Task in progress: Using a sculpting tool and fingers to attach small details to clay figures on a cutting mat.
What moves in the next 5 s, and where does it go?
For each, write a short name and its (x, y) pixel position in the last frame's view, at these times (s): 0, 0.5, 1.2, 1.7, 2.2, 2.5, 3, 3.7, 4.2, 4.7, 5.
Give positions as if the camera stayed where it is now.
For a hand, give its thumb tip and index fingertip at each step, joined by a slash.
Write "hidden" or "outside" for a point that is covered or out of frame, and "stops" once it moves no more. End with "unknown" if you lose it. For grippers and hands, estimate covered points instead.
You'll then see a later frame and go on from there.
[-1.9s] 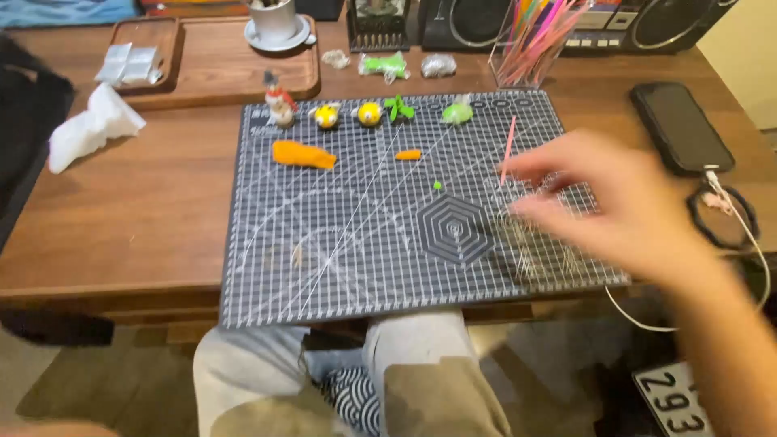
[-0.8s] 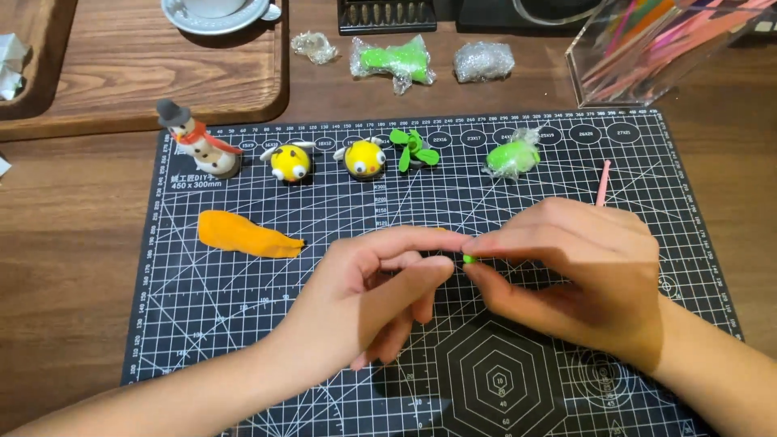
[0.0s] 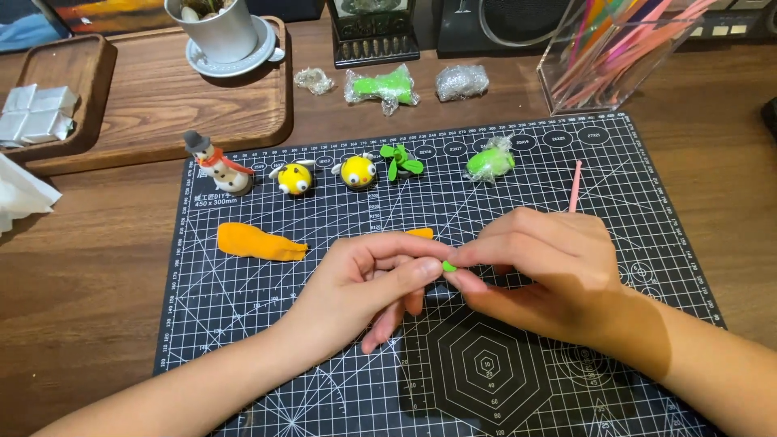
small green clay piece: (448, 266) (448, 270) (451, 272) (447, 274) (447, 277) (449, 279) (448, 279) (453, 291) (455, 297) (467, 289) (457, 297)
left hand: (429, 267)/(456, 260) (434, 275)/(448, 272) (434, 276)/(447, 274) (433, 276)/(451, 273) (432, 276)/(454, 277) (432, 278)/(451, 279) (433, 281)/(450, 278) (439, 294)/(443, 287) (439, 299)/(444, 292) (437, 299)/(436, 278) (442, 308)/(449, 293)
right hand: (447, 272)/(456, 258) (448, 277)/(452, 261) (450, 282)/(454, 266) (449, 285)/(449, 266) (448, 286)/(450, 267) (449, 286)/(451, 269) (450, 288)/(451, 271) (448, 302)/(449, 278) (454, 307)/(448, 282) (458, 298)/(457, 282) (454, 305)/(447, 288)

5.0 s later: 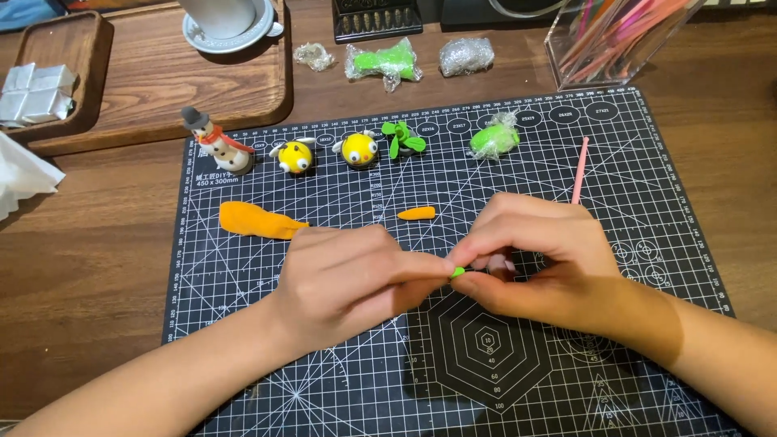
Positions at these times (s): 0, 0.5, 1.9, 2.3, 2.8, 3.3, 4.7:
small green clay piece: (456, 272) (455, 270) (449, 267) (437, 265) stops
small orange clay carrot: (416, 214) (416, 214) (416, 214) (416, 214) (428, 212) (427, 213) (427, 233)
thin pink sculpting tool: (580, 172) (580, 172) (580, 172) (535, 198) (601, 153) (588, 193) (576, 197)
left hand: (442, 283)/(449, 267) (442, 282)/(445, 268) (441, 275)/(443, 259) (427, 237)/(430, 197) (423, 225)/(433, 202) (422, 222)/(436, 201) (440, 249)/(440, 222)
right hand: (454, 280)/(448, 263) (454, 282)/(446, 260) (574, 183)/(544, 167) (549, 208)/(542, 200) (574, 160)/(592, 144) (563, 203)/(587, 182) (542, 211)/(580, 194)

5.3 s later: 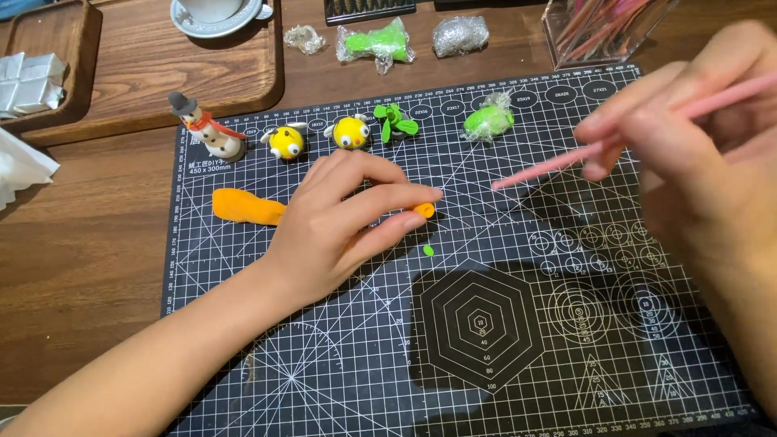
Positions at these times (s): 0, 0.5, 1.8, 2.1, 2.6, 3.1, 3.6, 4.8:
small green clay piece: (427, 250) (427, 250) (428, 251) (431, 229) (431, 233) stops
small orange clay carrot: (420, 211) (418, 227) (402, 199) (405, 201) stops
thin pink sculpting tool: (619, 140) (511, 186) hidden hidden hidden hidden hidden hidden
left hand: (418, 221)/(435, 196) (416, 240)/(434, 215) (407, 214)/(412, 185) (420, 231)/(414, 215) (423, 237)/(417, 221) (428, 241)/(420, 225) stops
right hand: (615, 115)/(651, 116) (499, 204)/(514, 189) (438, 253)/(429, 242) (437, 240)/(434, 218) (439, 248)/(434, 221) (439, 244)/(432, 232) stops

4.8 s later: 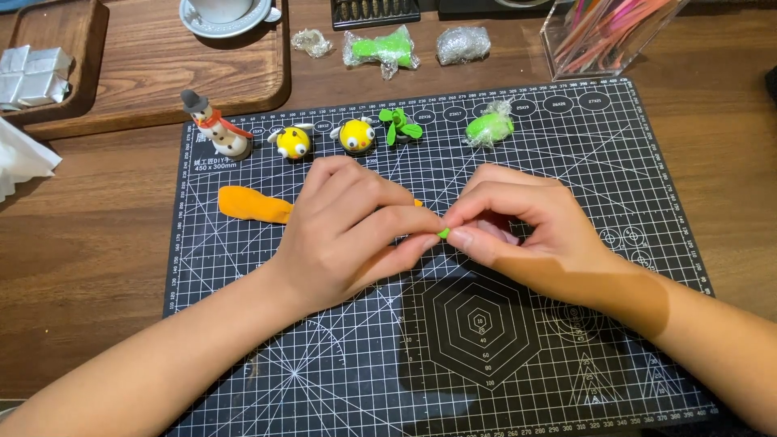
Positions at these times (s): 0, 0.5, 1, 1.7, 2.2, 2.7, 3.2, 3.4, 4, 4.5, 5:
small green clay piece: (443, 233) (442, 231) (440, 233) (436, 231) (436, 226) (425, 213) (424, 214) (423, 215) (420, 220) (425, 228) (429, 233)
left hand: (436, 237)/(435, 218) (434, 235)/(428, 218) (434, 235)/(427, 222) (432, 235)/(425, 223) (432, 236)/(429, 221) (419, 225)/(422, 216) (415, 225)/(421, 216) (415, 226)/(421, 216) (414, 231)/(417, 218) (419, 239)/(423, 224) (424, 247)/(426, 228)
right hand: (451, 235)/(440, 231) (452, 248)/(447, 224) (448, 245)/(444, 225) (450, 242)/(452, 226) (544, 148)/(546, 149) outside unknown

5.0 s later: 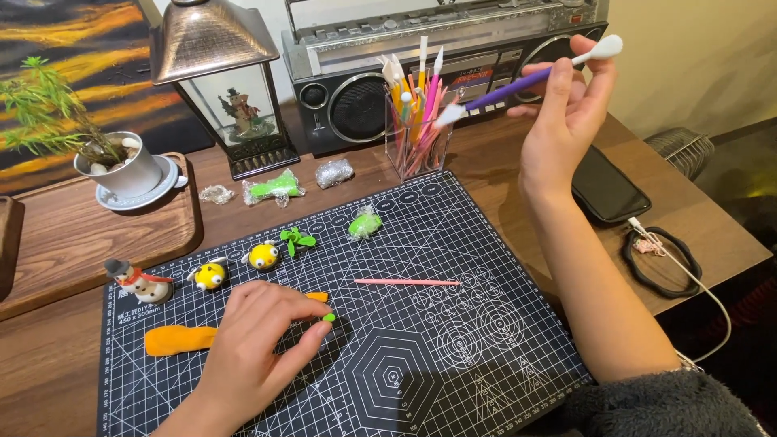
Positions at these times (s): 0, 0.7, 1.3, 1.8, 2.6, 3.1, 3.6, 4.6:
small green clay piece: (329, 317) (331, 321) (335, 333) (321, 312) (304, 294) (307, 296) (289, 285) (319, 307)
purple sculpting tool with white tips: (524, 83) (478, 91) (425, 132) stops
yellow sculpting tool with white tips: (398, 97) (398, 97) (398, 97) (408, 140) (431, 238) (437, 270) (405, 341) (439, 238)
left hand: (327, 329)/(327, 314) (328, 331)/(330, 317) (333, 343)/(332, 327) (316, 323)/(322, 316) (299, 305)/(303, 296) (300, 307)/(306, 298) (280, 293)/(290, 287) (316, 318)/(316, 302)
right hand: (566, 63)/(576, 43) (499, 67)/(538, 28) (394, 70)/(400, 47) unknown

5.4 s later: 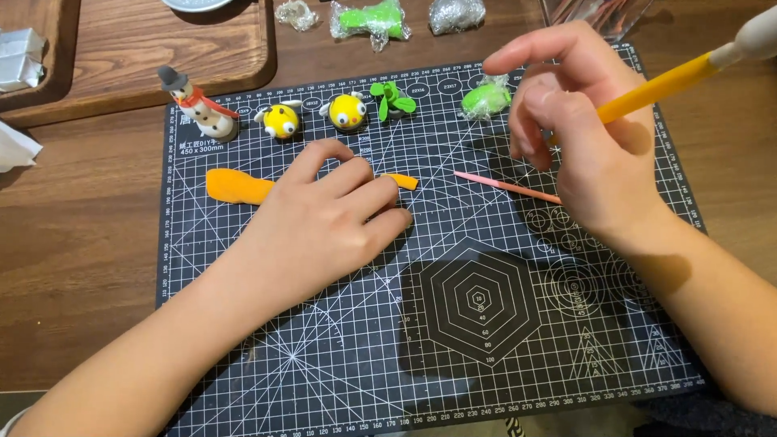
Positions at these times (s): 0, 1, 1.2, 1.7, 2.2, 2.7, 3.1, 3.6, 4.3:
yellow sculpting tool with white tips: (643, 95) (652, 92) (651, 93) (650, 93) (646, 95) (647, 95) (646, 93) (648, 94) (668, 178)
left hand: (384, 196)/(389, 217) (412, 220)/(393, 220) (415, 223)/(403, 218) (414, 224)/(399, 218) (413, 221)/(402, 220) (412, 225)/(403, 219) (412, 224)/(398, 218) (410, 223)/(404, 217) (413, 220)/(426, 212)
right hand: (537, 91)/(499, 71) (541, 89)/(502, 67) (540, 90)/(502, 69) (539, 92)/(500, 71) (537, 91)/(498, 74) (535, 90)/(499, 73) (536, 88)/(498, 73) (536, 88)/(499, 73) (570, 126)/(520, 134)

